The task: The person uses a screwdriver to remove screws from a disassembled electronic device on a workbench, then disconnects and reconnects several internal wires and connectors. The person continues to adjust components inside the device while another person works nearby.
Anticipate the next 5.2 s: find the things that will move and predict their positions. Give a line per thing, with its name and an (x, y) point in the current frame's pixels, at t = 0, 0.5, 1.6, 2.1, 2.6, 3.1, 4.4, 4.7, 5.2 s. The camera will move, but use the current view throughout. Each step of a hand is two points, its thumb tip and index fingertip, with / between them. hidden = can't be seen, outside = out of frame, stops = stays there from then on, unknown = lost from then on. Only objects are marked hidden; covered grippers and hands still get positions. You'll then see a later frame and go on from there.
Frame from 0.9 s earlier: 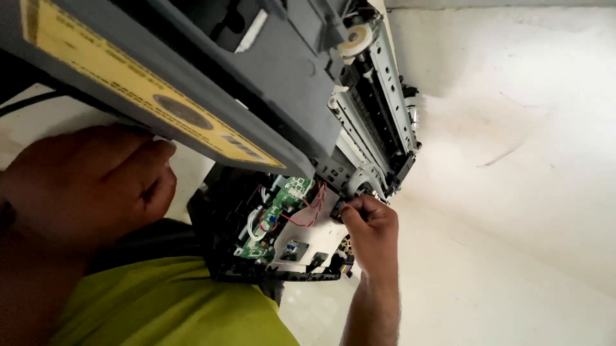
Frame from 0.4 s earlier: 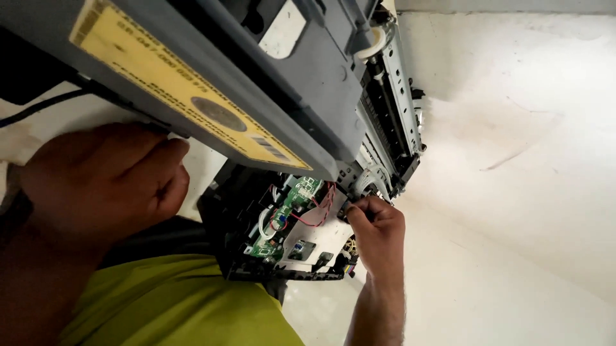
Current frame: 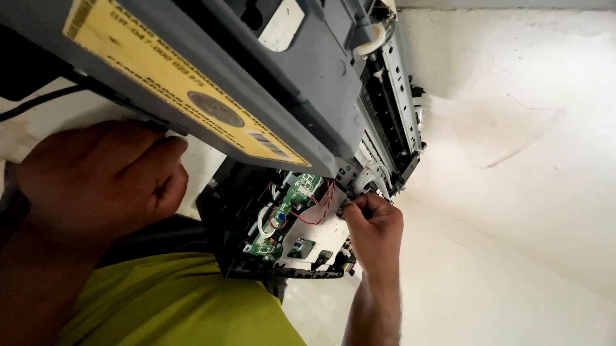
white flat ribbon cable: hidden hidden hidden hidden hidden (347, 220) (357, 209) (356, 205) (366, 215)
left hand: (158, 151)/(181, 141) (156, 156)/(180, 142) (157, 153)/(182, 142) (155, 155)/(181, 141) (153, 156)/(178, 140) (114, 153)/(147, 131) (344, 206)/(336, 199) (346, 201)/(330, 194) (343, 212)/(333, 215)
right hand: (352, 212)/(352, 221) (351, 210)/(353, 221) (354, 210)/(347, 217) (351, 207)/(348, 217) (353, 208)/(349, 217) (389, 237)/(399, 219) (375, 252)/(378, 247) (372, 250)/(375, 244) (371, 248)/(374, 243)

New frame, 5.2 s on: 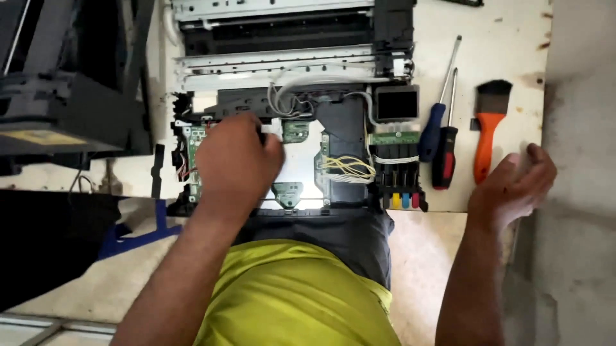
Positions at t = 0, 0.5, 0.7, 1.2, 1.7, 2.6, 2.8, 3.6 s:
left hand: (265, 141)/(257, 150) (267, 135)/(258, 134) (269, 134)/(260, 144) (209, 175)/(198, 148) (157, 172)/(166, 157) (192, 171)/(194, 159) (193, 173)/(196, 157) (210, 198)/(202, 179)
right hand: (517, 159)/(534, 148) (513, 155)/(531, 149) (508, 155)/(528, 149) (457, 45)/(471, 35) unknown

